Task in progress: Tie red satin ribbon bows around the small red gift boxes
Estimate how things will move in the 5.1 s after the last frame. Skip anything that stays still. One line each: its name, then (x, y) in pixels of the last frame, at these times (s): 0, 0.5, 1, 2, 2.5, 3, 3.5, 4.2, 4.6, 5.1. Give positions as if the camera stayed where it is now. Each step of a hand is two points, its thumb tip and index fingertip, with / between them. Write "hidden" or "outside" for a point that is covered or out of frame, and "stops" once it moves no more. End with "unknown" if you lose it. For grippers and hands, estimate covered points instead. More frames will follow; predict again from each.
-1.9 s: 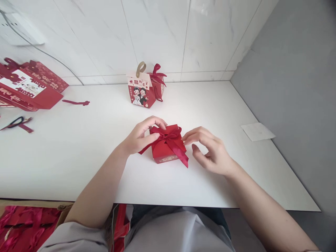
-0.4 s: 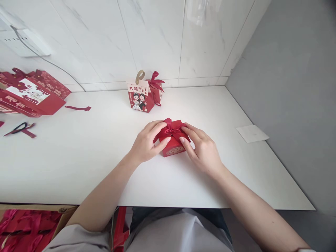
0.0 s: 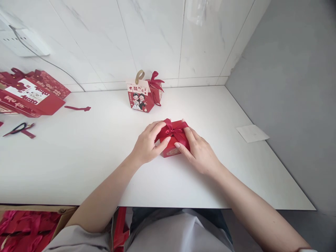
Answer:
small red gift box with satin bow: (173, 139) (174, 137) (175, 130) (175, 127) (176, 126) (175, 126) (175, 129) (171, 133) stops
left hand: (168, 138)/(170, 125) (169, 137)/(171, 123) (175, 143)/(167, 117) (175, 145)/(162, 115) (176, 145)/(161, 114) (177, 145)/(163, 115) (176, 143)/(167, 120) (169, 137)/(165, 122) stops
right hand: (176, 144)/(179, 127) (178, 142)/(180, 130) (176, 145)/(182, 123) (178, 147)/(187, 117) (179, 146)/(190, 116) (180, 145)/(188, 116) (179, 144)/(181, 124) (185, 135)/(186, 149) (184, 138)/(186, 148) (183, 141)/(190, 151)

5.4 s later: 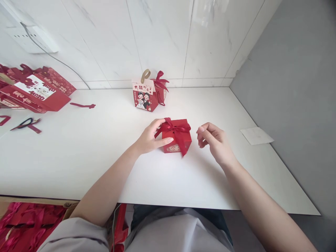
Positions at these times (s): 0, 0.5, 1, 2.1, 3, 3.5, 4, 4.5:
small red gift box with satin bow: (175, 136) (179, 141) (180, 146) (179, 151) (182, 149) (182, 149) (183, 152) (185, 151)
left hand: (172, 140)/(170, 121) (175, 147)/(177, 127) (178, 141)/(179, 138) (182, 147)/(180, 146) (168, 144)/(157, 150) (167, 155)/(155, 157) (164, 168)/(158, 167) (172, 140)/(170, 139)
right hand: (198, 128)/(199, 137) (193, 133)/(192, 139) (190, 136)/(194, 147) (188, 135)/(193, 147) (193, 133)/(192, 145) (191, 135)/(196, 147) (192, 133)/(192, 147) (194, 132)/(190, 145)

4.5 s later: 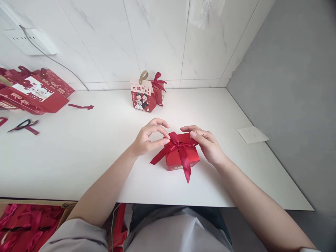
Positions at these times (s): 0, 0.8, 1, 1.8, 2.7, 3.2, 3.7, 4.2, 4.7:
small red gift box with satin bow: (182, 150) (181, 151) (181, 151) (178, 148) (175, 146) (173, 143) (172, 144) (174, 146) (177, 147)
left hand: (169, 139)/(168, 138) (172, 148)/(177, 137) (173, 149)/(170, 141) (171, 133)/(166, 144) (169, 131)/(164, 141) (166, 129)/(158, 140) (166, 128)/(158, 139) (168, 129)/(167, 140) (171, 133)/(162, 141)
right hand: (190, 132)/(186, 144) (189, 134)/(189, 147) (189, 133)/(190, 147) (188, 135)/(190, 148) (188, 163)/(190, 179) (188, 150)/(194, 168) (193, 149)/(203, 163) (196, 156)/(206, 170) (202, 156)/(207, 168)

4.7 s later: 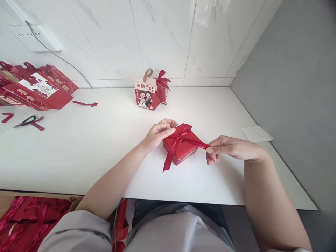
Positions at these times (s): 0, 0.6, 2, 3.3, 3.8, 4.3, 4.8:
small red gift box with satin bow: (181, 143) (179, 145) (176, 143) (181, 148) (181, 148) (183, 134) (171, 123)
left hand: (176, 130)/(166, 138) (170, 126)/(173, 136) (174, 128)/(162, 136) (167, 155)/(157, 159) (164, 157)/(162, 159) (169, 151)/(169, 118) (168, 137)/(161, 113)
right hand: (206, 153)/(211, 165) (201, 122)/(191, 127) (189, 131)/(189, 142) (193, 130)/(192, 142) (200, 167)/(188, 128) (190, 145)/(190, 119) (197, 129)/(191, 133)

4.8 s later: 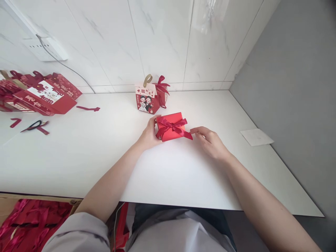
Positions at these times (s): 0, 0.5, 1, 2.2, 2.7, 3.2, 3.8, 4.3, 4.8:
small red gift box with satin bow: (171, 127) (172, 127) (172, 128) (175, 124) (169, 122) (164, 122) (168, 124) (171, 121) (171, 121)
left hand: (168, 140)/(161, 116) (169, 140)/(162, 117) (169, 140)/(162, 116) (167, 133)/(169, 123) (159, 121)/(161, 118) (153, 121)/(160, 120) (159, 128)/(165, 124) (161, 132)/(165, 127) (162, 131)/(165, 127)
right hand: (197, 133)/(191, 136) (189, 140)/(191, 147) (188, 144)/(190, 151) unknown

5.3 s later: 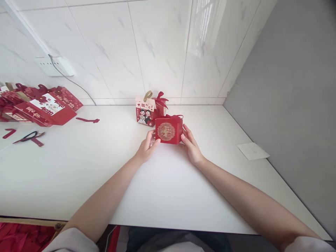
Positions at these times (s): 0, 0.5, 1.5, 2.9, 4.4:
left hand: (160, 141)/(158, 132) (165, 143)/(157, 126) (156, 133)/(163, 131) (163, 141)/(157, 126) (149, 131)/(172, 139)
right hand: (183, 135)/(182, 125) (178, 139)/(176, 129) (179, 138)/(176, 127) (174, 145)/(176, 128) (173, 147)/(179, 127)

